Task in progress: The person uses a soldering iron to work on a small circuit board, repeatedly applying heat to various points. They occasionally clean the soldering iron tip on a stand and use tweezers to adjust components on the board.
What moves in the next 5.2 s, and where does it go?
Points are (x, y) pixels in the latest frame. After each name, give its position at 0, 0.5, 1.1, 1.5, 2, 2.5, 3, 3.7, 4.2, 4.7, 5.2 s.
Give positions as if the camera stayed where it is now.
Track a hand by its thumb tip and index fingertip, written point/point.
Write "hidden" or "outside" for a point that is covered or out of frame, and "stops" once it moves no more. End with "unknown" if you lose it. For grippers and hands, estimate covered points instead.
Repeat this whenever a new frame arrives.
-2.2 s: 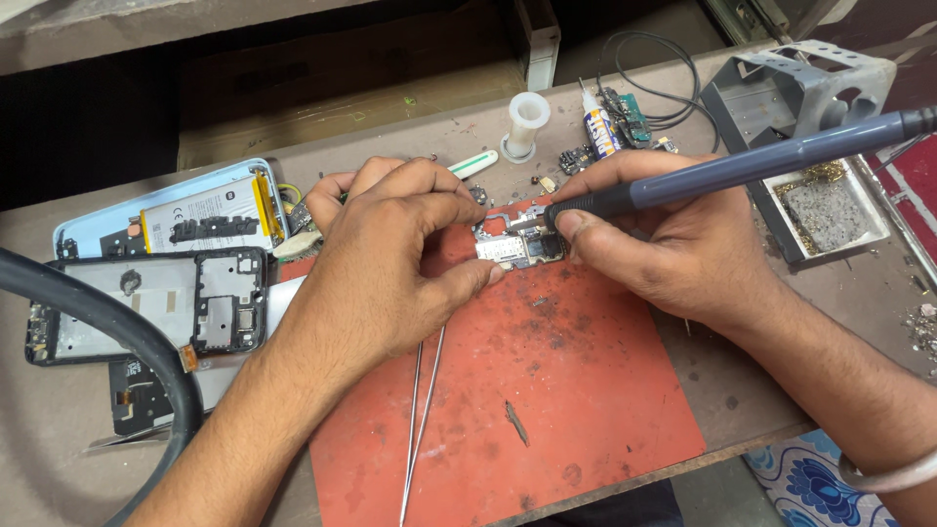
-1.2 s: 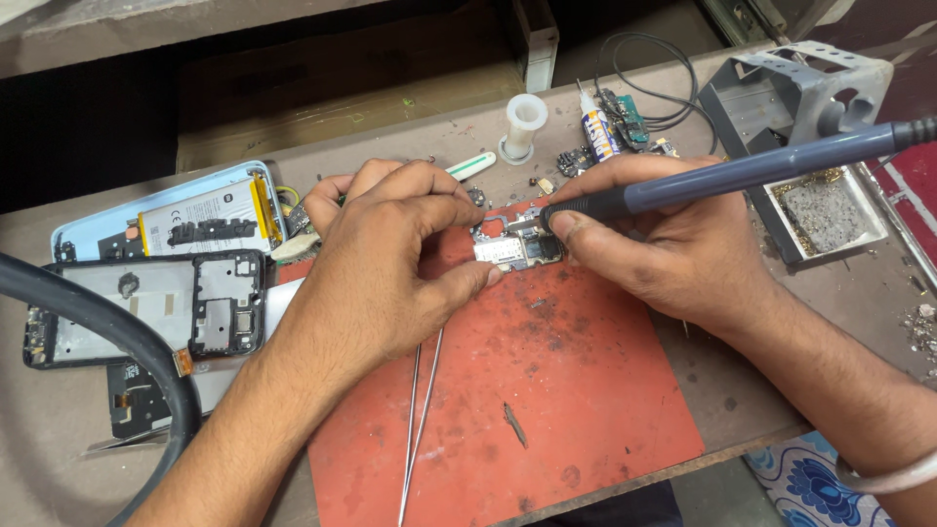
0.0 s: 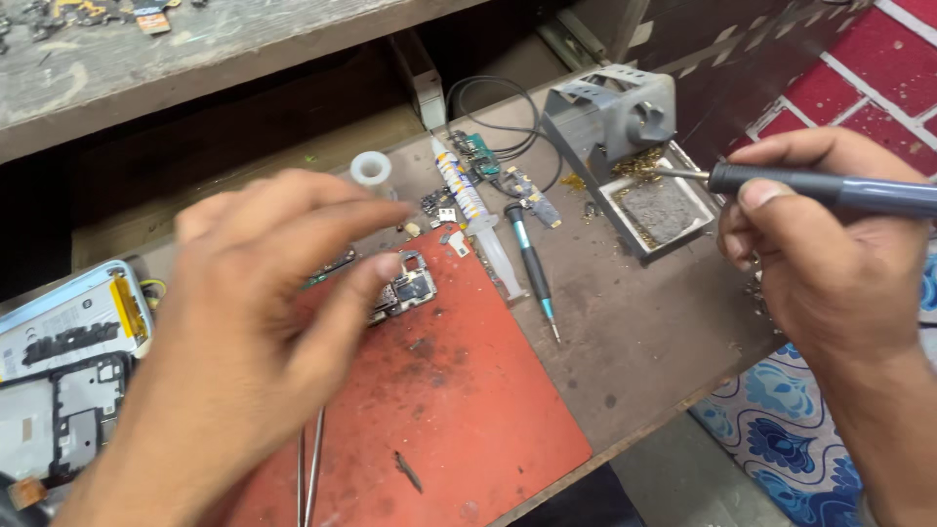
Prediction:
blue-grey soldering iron: (864, 195) (814, 194) (803, 187) (796, 184) (795, 190) (799, 181) (787, 182) (808, 185) stops
left hand: (389, 269)/(393, 218) (592, 126)/(643, 60) (574, 143)/(635, 71) (576, 148)/(633, 70) (572, 149)/(631, 69) (571, 148)/(631, 65) (567, 150)/(628, 68) (569, 151)/(633, 61) (563, 156)/(630, 68) (569, 159)/(636, 67) (570, 161)/(634, 71)
right hand: (751, 178)/(738, 160) (693, 158)/(699, 151) (691, 168)/(697, 145) (699, 145)/(703, 124) (683, 161)/(686, 138) (693, 140)/(701, 122) (689, 153)/(697, 128) (690, 142)/(692, 128) (702, 144)/(706, 122) (701, 146)/(704, 127) (697, 139)/(697, 132)

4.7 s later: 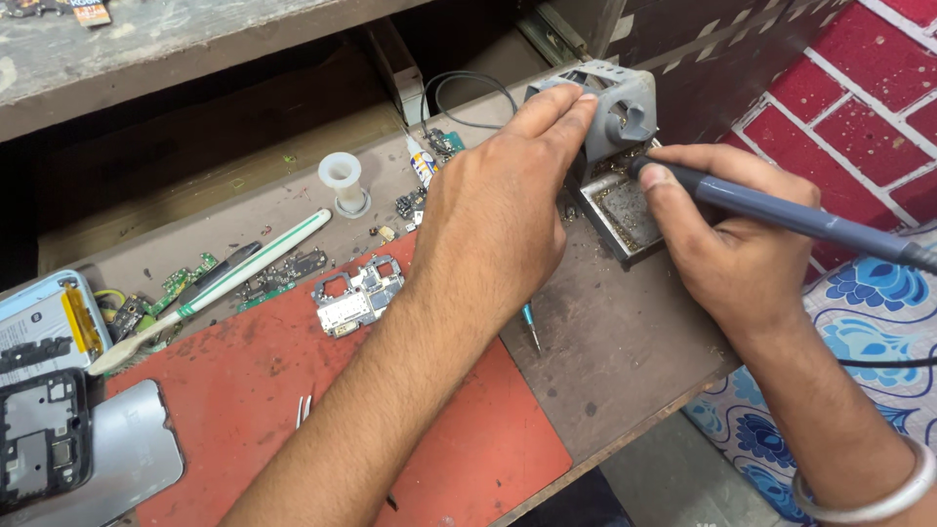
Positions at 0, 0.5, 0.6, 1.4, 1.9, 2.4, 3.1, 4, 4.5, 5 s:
blue-grey soldering iron: (761, 206) (760, 208) (780, 209) (786, 210) (598, 132) (572, 171) (566, 174) stops
white plastic solder wire spool: (344, 183) (344, 183) (344, 183) (344, 183) (331, 203) (314, 211) (352, 219) stops
left hand: (528, 185)/(588, 93) (529, 188)/(586, 97) (526, 188)/(585, 97) (333, 193)/(325, 123) (312, 214)/(333, 152) (328, 247)/(308, 156) (342, 257)/(336, 176) stops
right hand: (657, 169)/(659, 150) (653, 162)/(653, 154) (672, 178)/(667, 167) (708, 185)/(690, 187) (487, 168)/(478, 142) (470, 195)/(463, 177) (480, 199)/(473, 196) stops

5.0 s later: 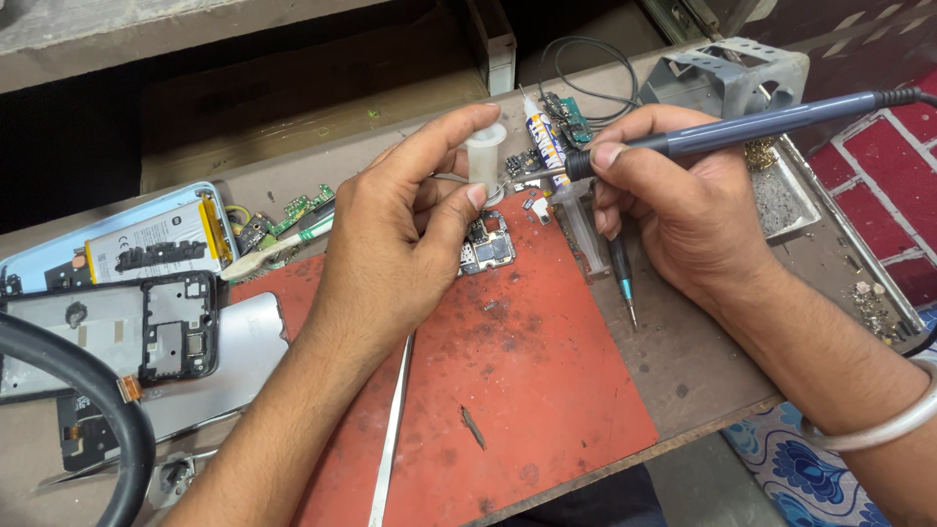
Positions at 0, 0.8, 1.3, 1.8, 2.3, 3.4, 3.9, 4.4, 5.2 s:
blue-grey soldering iron: (703, 138) (704, 137) (705, 138) (725, 139) (731, 141) (684, 225) (640, 192) (679, 202) (641, 227)
white plastic solder wire spool: (485, 161) (486, 163) (486, 161) (440, 127) (472, 128) (460, 135) stops
left hand: (476, 194)/(487, 109) (480, 194)/(491, 110) (477, 196)/(491, 113) (442, 156)/(430, 91) (471, 150)/(473, 105) (447, 288)/(424, 227) stops
right hand: (608, 152)/(601, 155) (611, 152)/(603, 155) (610, 155)/(601, 157) (622, 147)/(615, 147) (625, 148)/(617, 148) (550, 223)/(545, 184) (514, 216)/(507, 205) (545, 212)/(538, 193) (513, 243)/(510, 222)

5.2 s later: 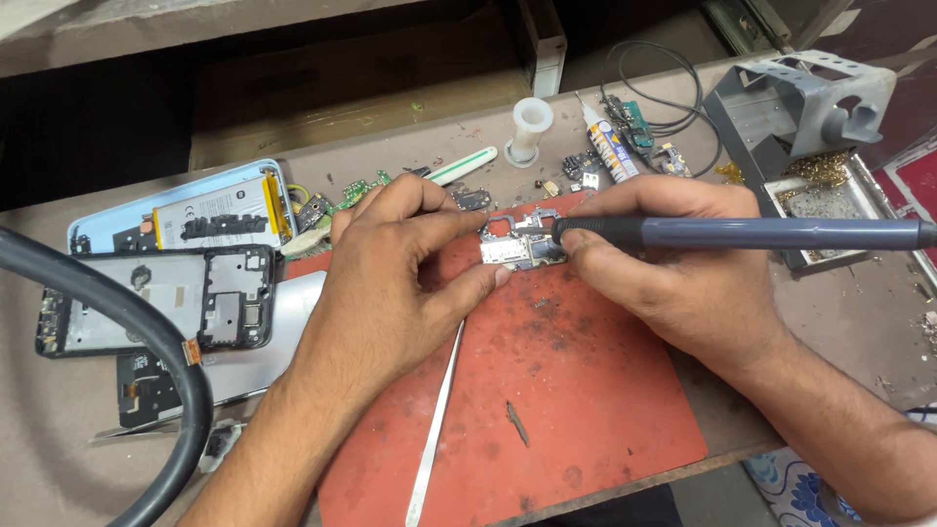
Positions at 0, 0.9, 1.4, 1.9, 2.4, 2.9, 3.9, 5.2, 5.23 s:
blue-grey soldering iron: (710, 233) (707, 239) (707, 236) (712, 240) (707, 240) (704, 244) (710, 245) (699, 248) (698, 248)

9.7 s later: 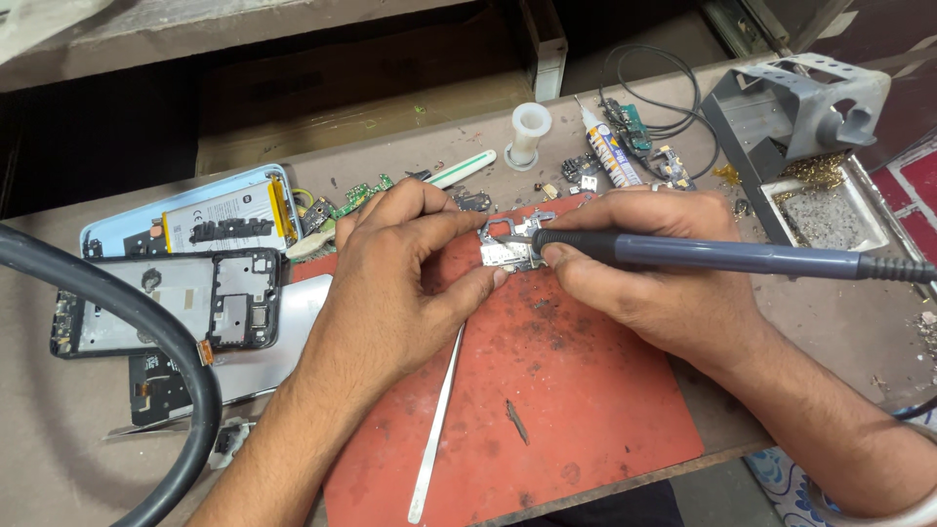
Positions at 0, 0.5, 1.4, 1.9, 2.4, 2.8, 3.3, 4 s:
blue-grey soldering iron: (681, 253) (680, 254) (699, 245) (697, 245) (698, 249) (702, 247) (700, 253) (728, 241)
right hand: (560, 254)/(557, 230) (557, 255)/(554, 230) (574, 248)/(571, 232) (571, 247)/(571, 235) (573, 252)/(574, 236) (574, 247)/(581, 238) (575, 250)/(578, 234) (593, 231)/(584, 221)

